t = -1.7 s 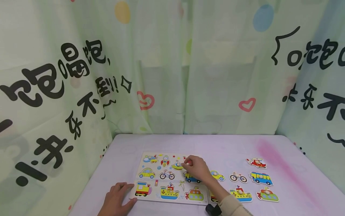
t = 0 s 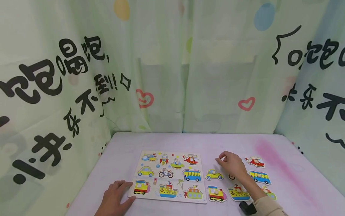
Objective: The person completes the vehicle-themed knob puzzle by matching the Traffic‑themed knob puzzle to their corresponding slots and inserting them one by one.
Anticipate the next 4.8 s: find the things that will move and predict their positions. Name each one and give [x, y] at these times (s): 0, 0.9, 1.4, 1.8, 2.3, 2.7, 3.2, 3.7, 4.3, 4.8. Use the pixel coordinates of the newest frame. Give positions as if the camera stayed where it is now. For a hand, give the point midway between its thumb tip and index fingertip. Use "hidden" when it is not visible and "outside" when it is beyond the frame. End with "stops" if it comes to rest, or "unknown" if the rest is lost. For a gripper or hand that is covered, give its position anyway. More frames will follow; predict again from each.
red helicopter puzzle piece: [256, 162] [256, 162] [256, 162] [256, 162] [255, 162] [255, 162] [254, 160] [246, 160] [234, 160] [228, 159]
right hand: [222, 159] [238, 159] [251, 160] [255, 160] [259, 162] [259, 162] [259, 160] [251, 159] [238, 160] [232, 159]

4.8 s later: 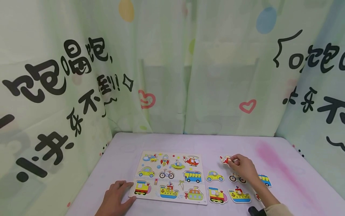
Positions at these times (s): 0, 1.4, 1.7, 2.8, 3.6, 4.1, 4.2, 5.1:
red helicopter puzzle piece: [229, 161] [208, 161] [203, 161] [191, 161] stops
right hand: [233, 160] [212, 160] [208, 160] [197, 160] [195, 160] [195, 158] [195, 160] [199, 174]

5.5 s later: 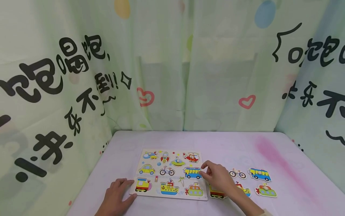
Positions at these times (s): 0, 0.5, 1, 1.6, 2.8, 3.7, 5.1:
yellow car puzzle piece: [211, 174] [211, 174] [214, 173] [214, 173] [207, 172] [186, 174] [166, 176]
right hand: [204, 170] [213, 171] [217, 170] [217, 170] [210, 169] [191, 171] [172, 173]

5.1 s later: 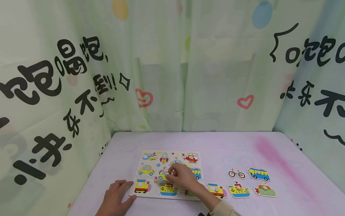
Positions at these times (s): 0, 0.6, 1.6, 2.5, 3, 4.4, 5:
yellow car puzzle piece: [165, 176] [156, 177] [147, 173] stops
right hand: [172, 174] [163, 175] [156, 171] [151, 169] [151, 167] [161, 172] [171, 175]

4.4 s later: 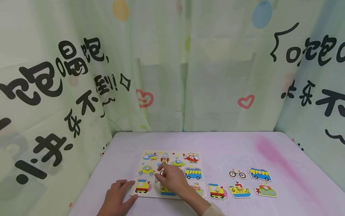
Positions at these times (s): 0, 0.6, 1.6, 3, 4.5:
right hand: [161, 172] [171, 175] [190, 173] [213, 174] [235, 171]

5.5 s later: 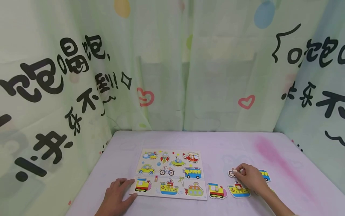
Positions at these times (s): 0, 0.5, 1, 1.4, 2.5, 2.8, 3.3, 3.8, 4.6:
bicycle puzzle piece: [236, 173] [232, 173] [222, 175] [214, 179] [192, 176] [188, 175] [181, 173] [177, 173] [167, 173]
right hand: [238, 171] [234, 171] [223, 173] [216, 177] [194, 174] [191, 173] [184, 171] [180, 171] [171, 171]

